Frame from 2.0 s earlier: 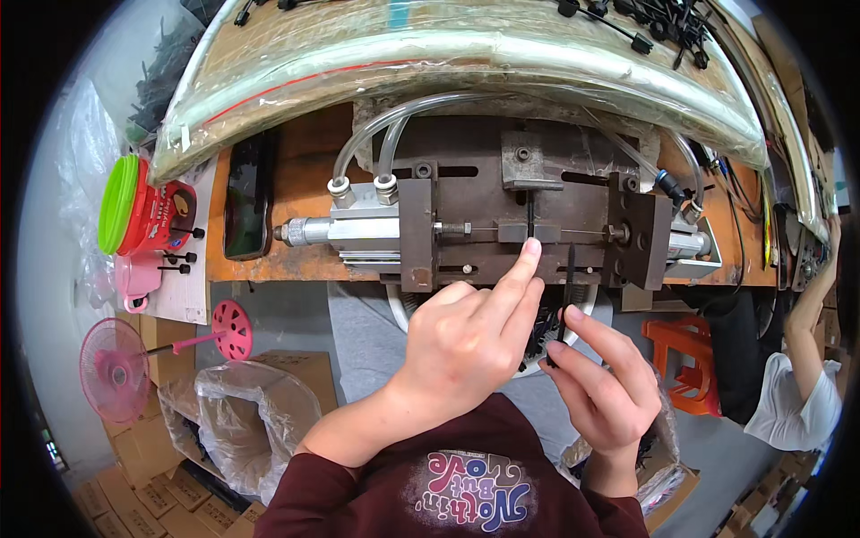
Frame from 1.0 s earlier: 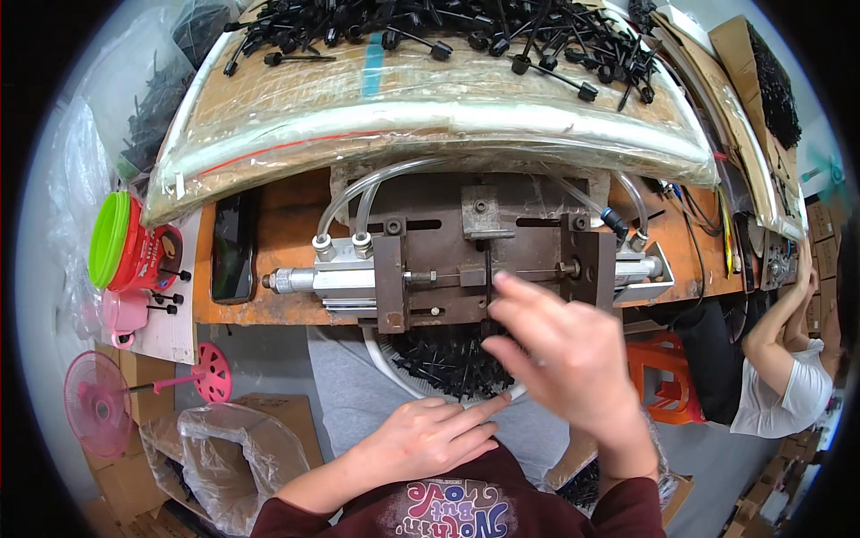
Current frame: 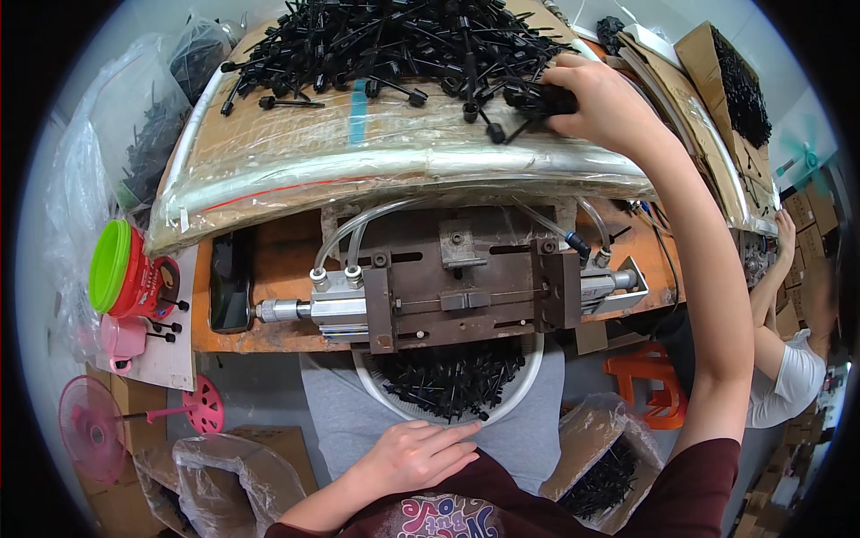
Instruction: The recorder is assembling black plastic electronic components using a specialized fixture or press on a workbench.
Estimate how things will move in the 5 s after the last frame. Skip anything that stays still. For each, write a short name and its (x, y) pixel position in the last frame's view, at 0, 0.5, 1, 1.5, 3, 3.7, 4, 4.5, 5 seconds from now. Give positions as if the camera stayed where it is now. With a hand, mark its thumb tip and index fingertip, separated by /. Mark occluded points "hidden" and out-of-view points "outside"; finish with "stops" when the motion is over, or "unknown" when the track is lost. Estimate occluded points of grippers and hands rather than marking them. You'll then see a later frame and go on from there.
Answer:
bunch of black plastic stems: (548, 101) (532, 109) (551, 43) (588, 29) (498, 399) (504, 365) (501, 367) (422, 392) (391, 365)
black plastic stem with cap: hidden hidden hidden hidden (475, 324) (468, 287) (467, 286) hidden hidden
black plastic stem with cap: hidden hidden hidden hidden (543, 336) (607, 351) (579, 330) (470, 294) (469, 308)
left hand: (469, 456)/(463, 447) (470, 455)/(463, 447) (470, 462)/(467, 441) (464, 396)/(461, 354) (454, 396)/(481, 358) (457, 363)/(471, 337) (454, 363)/(468, 337) (436, 405)/(453, 395) (398, 367)/(432, 375)
right hand: (556, 117)/(545, 78) (537, 109)/(528, 88) (546, 53)/(538, 45) (585, 23)/(567, 19) (509, 352)/(487, 346) (642, 388)/(606, 318) (554, 383)/(584, 350) (479, 362)/(478, 344) (476, 368)/(478, 344)

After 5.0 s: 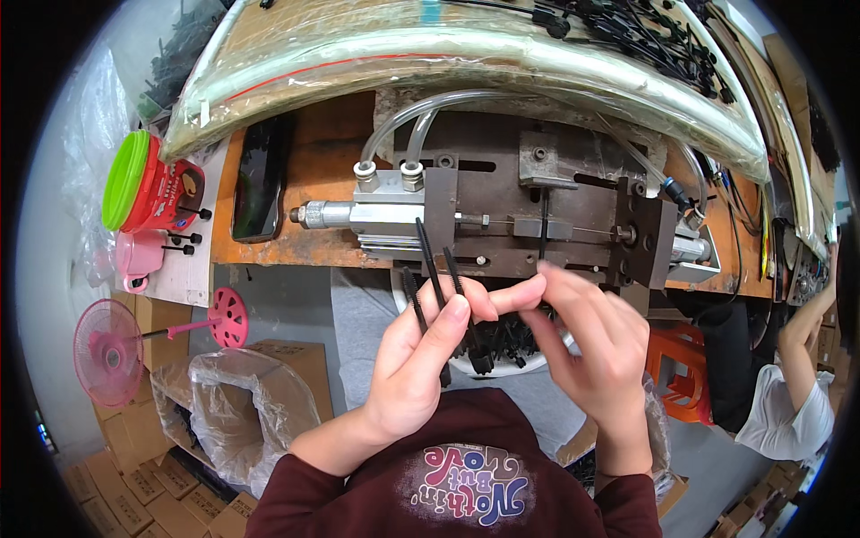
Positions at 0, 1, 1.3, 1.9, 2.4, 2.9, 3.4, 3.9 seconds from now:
bunch of black plastic stems: (443, 296) (461, 313) (464, 311) hidden hidden hidden hidden hidden
black plastic stem with cap: (415, 304) (543, 216) (541, 243) hidden hidden hidden hidden hidden
black plastic stem with cap: hidden hidden hidden (552, 273) (541, 211) hidden hidden hidden
black plastic stem with cap: hidden hidden hidden (483, 305) (517, 284) (536, 218) (541, 211) (542, 209)
bunch of black plastic stems: hidden hidden hidden hidden hidden (632, 31) (614, 25) outside
left hand: (453, 299)/(492, 315) (369, 276)/(511, 306) (381, 265)/(515, 297) (509, 362)/(507, 258) (486, 364)/(492, 292) (535, 322)/(537, 290) (537, 301)/(540, 279) (536, 301)/(537, 281)
right hand: (538, 313)/(548, 286) (549, 307)/(547, 283) (531, 329)/(543, 307) (549, 320)/(555, 298) (547, 310)/(546, 280) (660, 54)/outside (632, 37)/(611, 6) outside

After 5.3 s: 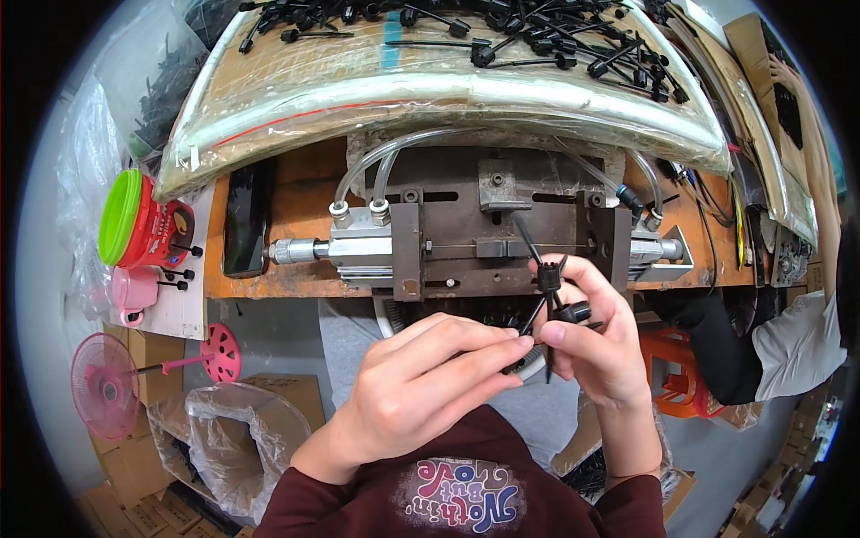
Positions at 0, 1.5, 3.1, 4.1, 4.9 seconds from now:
bunch of black plastic stems: (554, 296) (579, 288) hidden (582, 355) hidden
black plastic stem with cap: (532, 320) (506, 268) hidden hidden hidden
black plastic stem with cap: hidden hidden hidden (562, 367) (523, 299)
black plastic stem with cap: hidden hidden hidden (602, 352) (595, 316)
left hand: (509, 381)/(521, 341) (540, 396)/(550, 341) (464, 342)/(481, 317) (498, 316)/(505, 291) (506, 367)/(524, 341)
right hand: (546, 323)/(539, 267) (553, 334)/(558, 318) (543, 363)/(573, 343) (551, 355)/(585, 295) (670, 318)/(618, 279)

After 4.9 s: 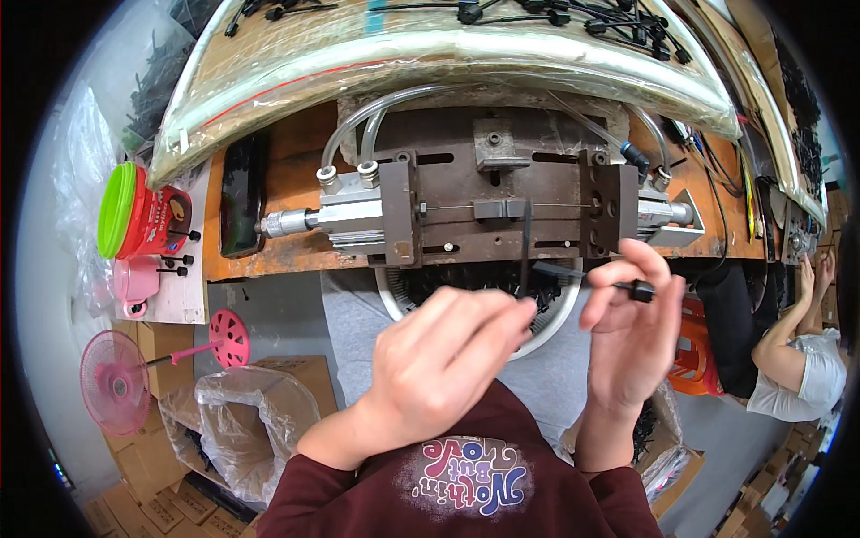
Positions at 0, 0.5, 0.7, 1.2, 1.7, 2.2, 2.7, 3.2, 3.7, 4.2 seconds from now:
black plastic stem with cap: (524, 262) (505, 195) (506, 194) hidden hidden hidden hidden hidden hidden hidden
black plastic stem with cap: (602, 281) (653, 283) (624, 301) (512, 219) (504, 198) hidden hidden hidden hidden hidden
bunch of black plastic stems: hidden hidden hidden hidden hidden hidden hidden (552, 8) (550, 11) outside
left hand: (509, 336)/(526, 306) (505, 282)/(508, 258) (505, 282)/(509, 258) (485, 373)/(493, 350) (598, 515)/(625, 511) outside (544, 452)/(580, 456) (513, 417)/(550, 369) (523, 425)/(564, 364) (516, 423)/(546, 362)
right hand: (681, 283)/(625, 241) (665, 335)/(677, 259) (586, 353)/(624, 313) (523, 292)/(523, 270) (522, 285)/(512, 257) (501, 337)/(500, 317) (616, 27)/(608, 12) (588, 15)/outside (581, 29)/outside outside

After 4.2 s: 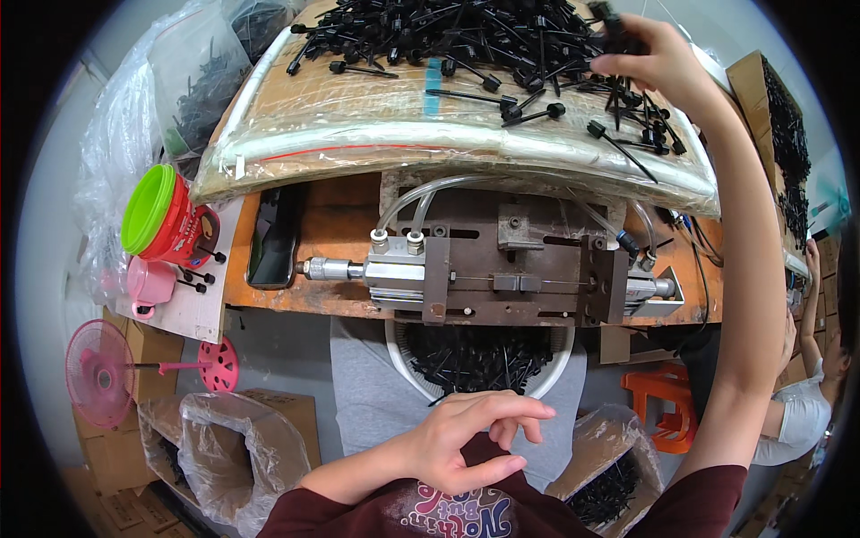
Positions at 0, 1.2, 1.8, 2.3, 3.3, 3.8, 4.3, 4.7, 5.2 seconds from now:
bunch of black plastic stems: (611, 34) (633, 354) (641, 360) (635, 366) (591, 391) (601, 388) (618, 383) (617, 384) (619, 391)
black plastic stem with cap: hidden (505, 330) (518, 276) (516, 271) (515, 303) hidden hidden hidden hidden
black plastic stem with cap: hidden hidden hidden hidden (570, 374) (523, 326) (518, 272) (519, 270) (535, 318)
left hand: (515, 459)/(544, 407) (525, 379)/(520, 335) (520, 343)/(519, 320) (526, 339)/(520, 320) (551, 425)/(565, 373) (511, 377)/(524, 342) (505, 339)/(515, 321) (505, 339)/(516, 324) (511, 367)/(528, 346)
right hand: (599, 63)/(604, 46) (591, 344)/(608, 329) (621, 344)/(636, 336) (616, 350)/(628, 346) (559, 369)/(572, 359) (576, 359)/(589, 337) (588, 361)/(603, 347) (589, 362)/(600, 352) (594, 367)/(603, 359)

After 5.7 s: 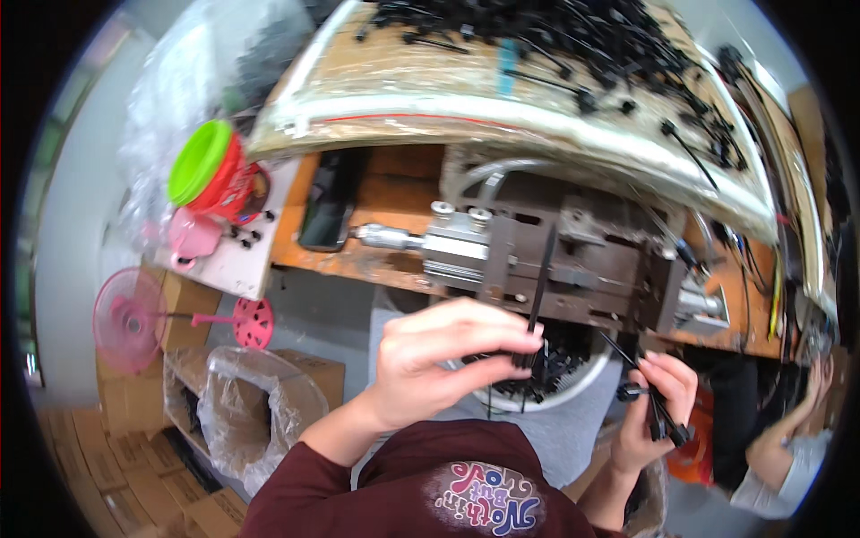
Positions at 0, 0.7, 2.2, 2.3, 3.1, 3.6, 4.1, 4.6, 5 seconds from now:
bunch of black plastic stems: (650, 398) (653, 400) (663, 372) (663, 371) (614, 394) (643, 375) hidden hidden hidden
black plastic stem with cap: hidden hidden (575, 268) (575, 266) (570, 295) hidden hidden hidden hidden
black plastic stem with cap: hidden hidden hidden hidden hidden (610, 339) (574, 273) (574, 268) hidden
black plastic stem with cap: hidden hidden hidden hidden hidden (648, 391) (660, 377) (655, 405) (602, 403)
right hand: (636, 379)/(644, 366) (642, 378)/(647, 368) (651, 369)/(656, 346) (651, 370)/(656, 347) (601, 381)/(614, 339) (631, 365)/(645, 333) (643, 365)/(660, 348) (655, 366)/(662, 352) (622, 344)/(630, 324)

